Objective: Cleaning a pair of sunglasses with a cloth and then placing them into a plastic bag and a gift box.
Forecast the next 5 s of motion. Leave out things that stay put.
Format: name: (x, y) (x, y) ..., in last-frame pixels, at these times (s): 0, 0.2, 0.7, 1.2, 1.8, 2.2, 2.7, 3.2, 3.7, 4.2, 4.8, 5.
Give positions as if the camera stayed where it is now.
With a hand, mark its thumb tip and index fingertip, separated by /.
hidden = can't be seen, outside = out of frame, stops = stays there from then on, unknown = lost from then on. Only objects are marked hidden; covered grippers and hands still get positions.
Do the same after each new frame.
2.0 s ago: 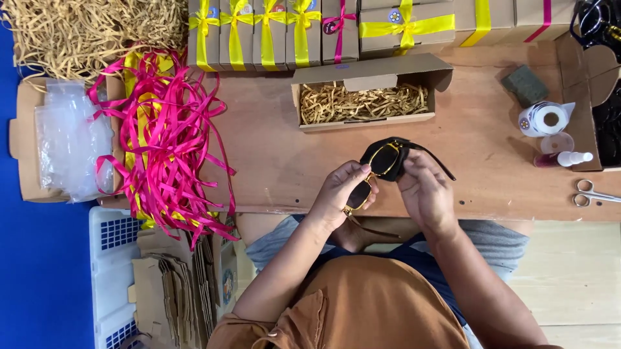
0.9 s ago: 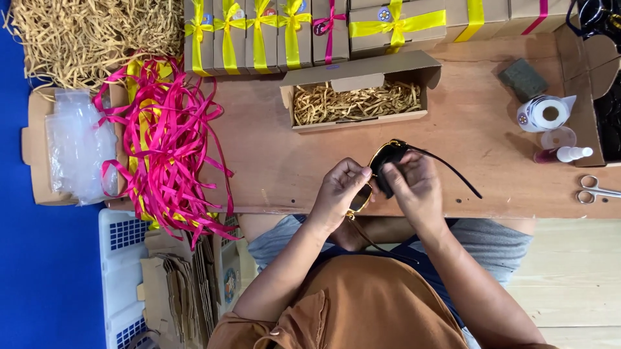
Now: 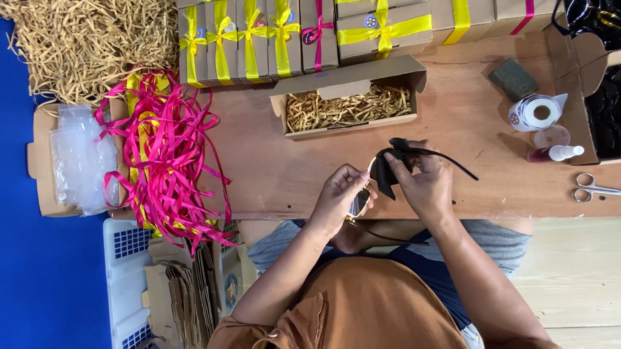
gold-rimmed sunglasses: (369, 180) (369, 180) (354, 177) (344, 157) (338, 157) (345, 157) (347, 162) (345, 161) (346, 162) (343, 162) (356, 163) (354, 167)
black cleaning cloth: (390, 168) (391, 170) (461, 174) (364, 198) (426, 202) (381, 194) (348, 189) (346, 188) (345, 187) (361, 189) (362, 177) (361, 178)
left hand: (367, 175)/(364, 180) (368, 176)/(363, 183) (351, 168)/(345, 181) (337, 150)/(339, 155) (330, 150)/(332, 155) (338, 151)/(339, 156) (341, 155)/(343, 158) (317, 153)/(339, 160) (311, 156)/(341, 160) (331, 152)/(343, 161) (348, 158)/(352, 161) (354, 162)/(352, 166)
right hand: (387, 154)/(403, 166) (393, 152)/(400, 148) (480, 167)/(490, 165) (370, 204)/(364, 184) (425, 203)/(424, 190) (377, 194)/(379, 177) (344, 187)/(347, 181) (347, 187)/(348, 178) (340, 190)/(341, 187) (370, 185)/(367, 177) (363, 179)/(369, 173) (359, 179)/(361, 170)

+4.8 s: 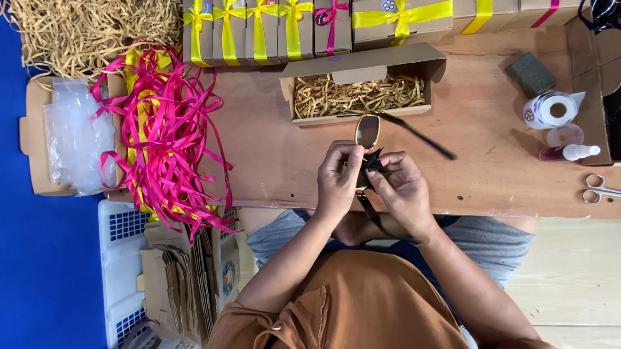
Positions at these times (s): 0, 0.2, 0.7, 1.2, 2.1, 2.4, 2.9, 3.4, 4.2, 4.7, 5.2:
gold-rimmed sunglasses: (365, 153) (363, 158) (357, 150) (354, 146) (365, 158) (379, 166) stops
black cleaning cloth: (370, 169) (369, 169) (371, 167) (376, 166) (404, 148) (417, 143) (408, 147) (411, 139) (401, 146) stops
left hand: (358, 148)/(362, 152) (364, 152)/(361, 157) (353, 147)/(356, 151) (351, 146)/(352, 149) (372, 164)/(363, 152) (346, 154)/(384, 185) (372, 163)/(378, 188) (373, 164)/(386, 187) stops
right hand: (371, 171)/(378, 165) (368, 170)/(370, 161) (369, 176)/(372, 168) (381, 168)/(382, 164) (399, 150)/(404, 147) (407, 141)/(415, 137) (400, 144)/(405, 141) (403, 146)/(418, 133) (390, 161)/(405, 137) (390, 152)/(406, 130) (390, 153)/(403, 135)

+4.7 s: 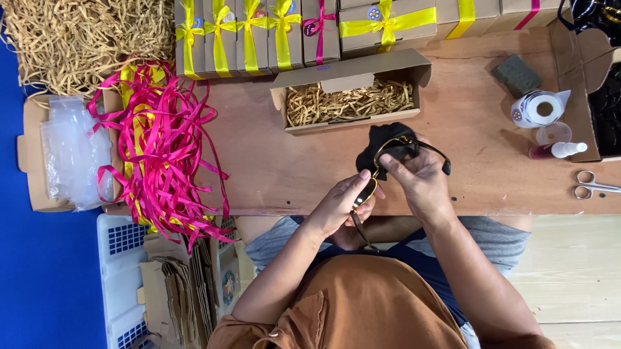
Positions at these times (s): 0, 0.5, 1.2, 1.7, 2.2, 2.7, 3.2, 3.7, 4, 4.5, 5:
black cleaning cloth: (387, 147) (391, 147) (389, 152) (420, 140) (400, 151) (413, 140) (411, 140) (399, 135) (408, 135) stops
right hand: (382, 156)/(396, 134) (382, 158)/(393, 139) (380, 164)/(379, 158) (399, 153)/(414, 136) (385, 162)/(395, 148) (403, 148)/(418, 124) (404, 151)/(418, 129) (385, 150)/(398, 134) (398, 148)/(413, 134) (403, 144)/(418, 128) (406, 140)/(419, 128)

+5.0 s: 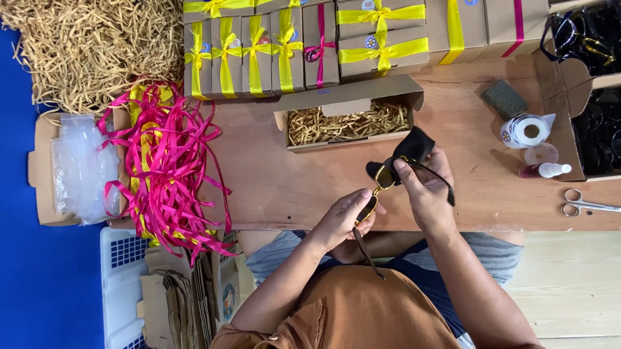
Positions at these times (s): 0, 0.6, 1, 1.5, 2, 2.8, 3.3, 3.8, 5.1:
gold-rimmed sunglasses: (376, 191) (373, 188) (371, 186) (372, 187) (365, 172) (365, 173) (362, 168) (359, 169) (368, 177)
black cleaning cloth: (408, 153) (392, 160) (387, 163) (391, 163) (399, 174) (373, 191) (369, 191) (371, 190) (377, 185)
left hand: (368, 191)/(379, 209) (364, 186)/(371, 204) (362, 183)/(371, 200) (363, 183)/(371, 202) (345, 168)/(374, 190) (353, 162)/(367, 192) (348, 164)/(364, 190) (347, 165)/(364, 190) (355, 177)/(372, 159)
right hand: (402, 159)/(414, 149) (384, 175)/(397, 158) (380, 175)/(390, 158) (390, 169)/(399, 161) (400, 180)/(395, 171) (378, 212)/(365, 209) (379, 217)/(370, 216) (379, 211)/(372, 213) (369, 191)/(382, 174)

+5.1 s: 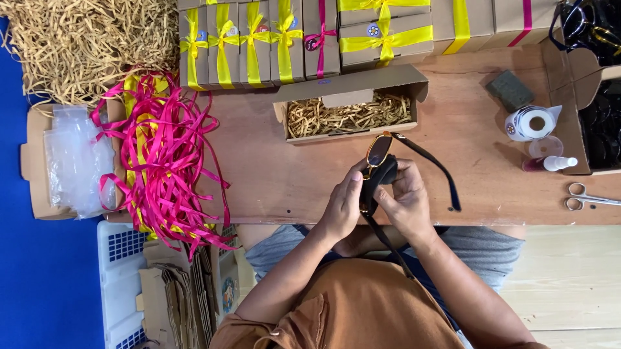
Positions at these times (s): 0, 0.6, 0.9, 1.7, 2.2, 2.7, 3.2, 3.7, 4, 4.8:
gold-rimmed sunglasses: (370, 172) (371, 178) (368, 176) (363, 180) (354, 168) (358, 177) (369, 187) (372, 185) (371, 184) (365, 208)
black cleaning cloth: (378, 179) (384, 178) (384, 174) (380, 179) (384, 178) (391, 166) (407, 154) (409, 153) (404, 152) (388, 163)
left hand: (356, 171)/(373, 153) (375, 178)/(370, 175) (375, 174)/(371, 176) (369, 177)/(365, 179) (358, 168)/(357, 161) (366, 178)/(358, 170) (360, 174)/(369, 203) (367, 178)/(371, 198) (365, 178)/(372, 196) (366, 174)/(379, 191)
right hand: (370, 186)/(384, 168) (377, 187)/(382, 170) (379, 188)/(383, 174) (382, 195)/(383, 171) (395, 184)/(392, 169) (389, 170)/(396, 163) (394, 164)/(406, 151) (400, 162)/(417, 148) (388, 165)/(393, 168) (374, 167)/(379, 170)

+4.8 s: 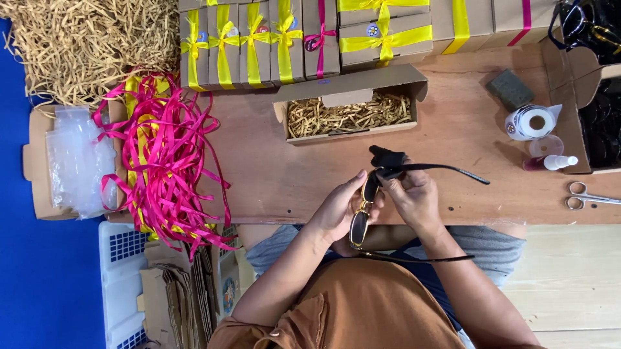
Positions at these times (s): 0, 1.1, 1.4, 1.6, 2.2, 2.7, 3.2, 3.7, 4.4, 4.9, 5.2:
gold-rimmed sunglasses: (365, 206) (325, 195) (338, 203) (340, 210) (341, 211) (314, 195) (324, 174) (355, 179) (362, 188) (343, 173) (356, 180)
black cleaning cloth: (387, 161) (468, 154) (411, 155) (374, 174) (366, 178) (408, 172) (399, 178) (381, 179) (407, 163) (410, 169) (382, 184)
left hand: (366, 172)/(378, 189) (326, 159)/(332, 167) (351, 176)/(349, 173) (359, 180)/(354, 176) (356, 179)/(355, 178) (321, 162)/(323, 160) (310, 165)/(302, 147) (369, 201)/(334, 163) (370, 196)/(359, 171) (362, 187)/(348, 164) (372, 193)/(360, 166)
right hand: (374, 165)/(378, 168) (469, 156)/(476, 138) (409, 171)/(419, 164) (379, 192)/(375, 169) (367, 179)/(369, 175) (413, 171)/(414, 167) (420, 167)/(405, 152) (373, 172)/(372, 175) (414, 158)/(407, 171) (416, 163)/(413, 158) (380, 180)/(380, 186)

